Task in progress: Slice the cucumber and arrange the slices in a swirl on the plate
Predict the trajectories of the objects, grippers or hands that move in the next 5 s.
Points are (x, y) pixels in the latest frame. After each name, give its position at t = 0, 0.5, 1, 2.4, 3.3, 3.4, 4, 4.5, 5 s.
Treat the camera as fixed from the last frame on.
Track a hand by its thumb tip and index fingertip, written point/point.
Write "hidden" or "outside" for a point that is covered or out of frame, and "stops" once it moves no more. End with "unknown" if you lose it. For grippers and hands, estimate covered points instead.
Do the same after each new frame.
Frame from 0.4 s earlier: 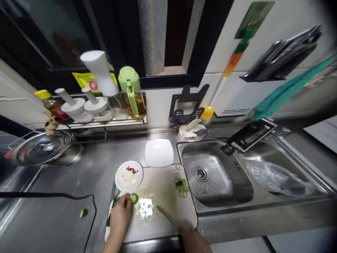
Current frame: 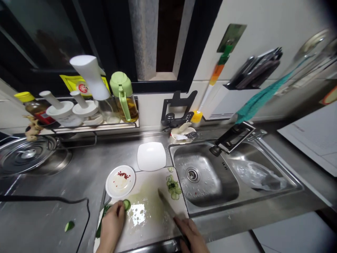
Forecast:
kitchen knife: (170, 208) (181, 195) (177, 197) (180, 192) stops
white square plate: (152, 156) (152, 156) (152, 156) (153, 158) (153, 192) stops
thin cucumber slice: (126, 204) (126, 204) (126, 204) (126, 204) (126, 204) (126, 204) (126, 204) (128, 203) (149, 196)
left hand: (122, 205)/(124, 204) (125, 204)/(126, 203) (124, 205)/(126, 203) (141, 166)/(138, 163) (139, 205)/(138, 197) (140, 205)/(138, 197) (123, 206)/(124, 200) (125, 204)/(127, 206) (148, 195)/(147, 198)
right hand: (184, 240)/(174, 217) (184, 224)/(179, 204) (179, 218)/(176, 203) (167, 163)/(167, 164) (172, 197)/(172, 186) (172, 197)/(171, 187) (171, 201)/(168, 189) (165, 202)/(161, 195) (152, 193)/(151, 196)

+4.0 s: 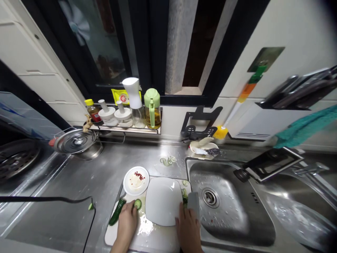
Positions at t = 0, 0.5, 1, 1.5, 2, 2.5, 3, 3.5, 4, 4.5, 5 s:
thin cucumber slice: (137, 204) (139, 204) (159, 203) (162, 202) (164, 194) (166, 187) (165, 185) (165, 187) (165, 186) (165, 184) (165, 184)
left hand: (134, 205)/(136, 200) (136, 204)/(137, 206) (159, 201)/(157, 204) (162, 194)/(159, 197) (164, 190)/(163, 190) (162, 180)/(163, 183) (161, 180)/(163, 181) (161, 180)/(163, 181) (160, 180)/(163, 180) (137, 198)/(139, 196) (135, 206)/(136, 201)
right hand: (181, 217)/(179, 203) (175, 216)/(171, 207) (163, 201)/(161, 204) (164, 200)/(163, 203) (168, 196)/(166, 199) (170, 187)/(169, 185) (169, 186)/(168, 184) (167, 195)/(163, 190) (167, 194)/(163, 191) (169, 204)/(165, 199) (167, 211)/(163, 208)

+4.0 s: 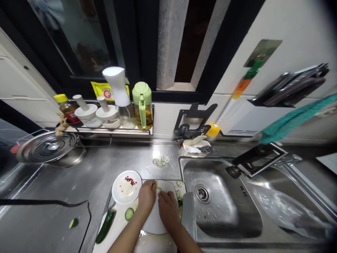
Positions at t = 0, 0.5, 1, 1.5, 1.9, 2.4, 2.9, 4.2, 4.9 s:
thin cucumber slice: hidden (131, 213) (130, 213) (134, 215) (152, 210) (158, 205) (158, 194) (158, 189) (158, 189)
left hand: (153, 183)/(156, 183) (129, 208)/(130, 204) (126, 216)/(128, 210) (133, 215)/(131, 219) (151, 208)/(149, 211) (157, 203)/(156, 202) (154, 194)/(154, 195) (153, 190)/(154, 186) (154, 190)/(156, 190)
right hand: (161, 198)/(157, 195) (164, 209)/(160, 205) (163, 218)/(157, 215) (157, 217)/(151, 212) (155, 208)/(154, 210) (161, 204)/(160, 206) (164, 192)/(162, 192) (162, 182)/(160, 186) (162, 183)/(161, 186)

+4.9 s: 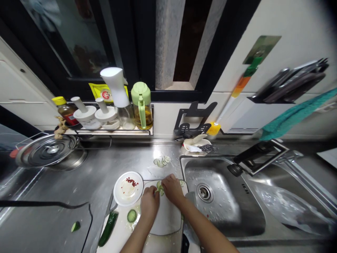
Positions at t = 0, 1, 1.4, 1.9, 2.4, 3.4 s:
thin cucumber slice: (132, 216) (132, 216) (132, 215) (133, 216) (143, 217) (170, 209)
left hand: (156, 191)/(158, 191) (128, 218)/(129, 211) (128, 218)/(130, 212) (128, 217)/(130, 219) (139, 218)/(138, 221) (166, 208)/(166, 208)
right hand: (164, 183)/(163, 186) (166, 222)/(163, 227) (164, 225)/(162, 230) (161, 225)/(159, 230) (149, 219)/(144, 215) (176, 205)/(170, 206)

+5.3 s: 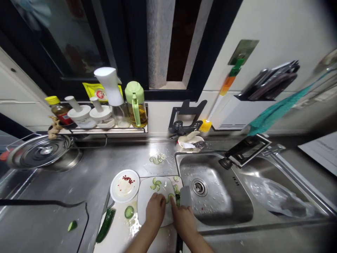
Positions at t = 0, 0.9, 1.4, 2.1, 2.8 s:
thin cucumber slice: (129, 212) (129, 212) (129, 212) (155, 209) (169, 206)
left hand: (163, 199)/(166, 201) (126, 214)/(127, 207) (127, 212)/(127, 216) (153, 203)/(153, 210) (165, 200)/(165, 199)
right hand: (178, 210)/(170, 197) (164, 220)/(160, 210) (160, 222)/(156, 219) (159, 210)/(158, 211) (175, 208)/(170, 209)

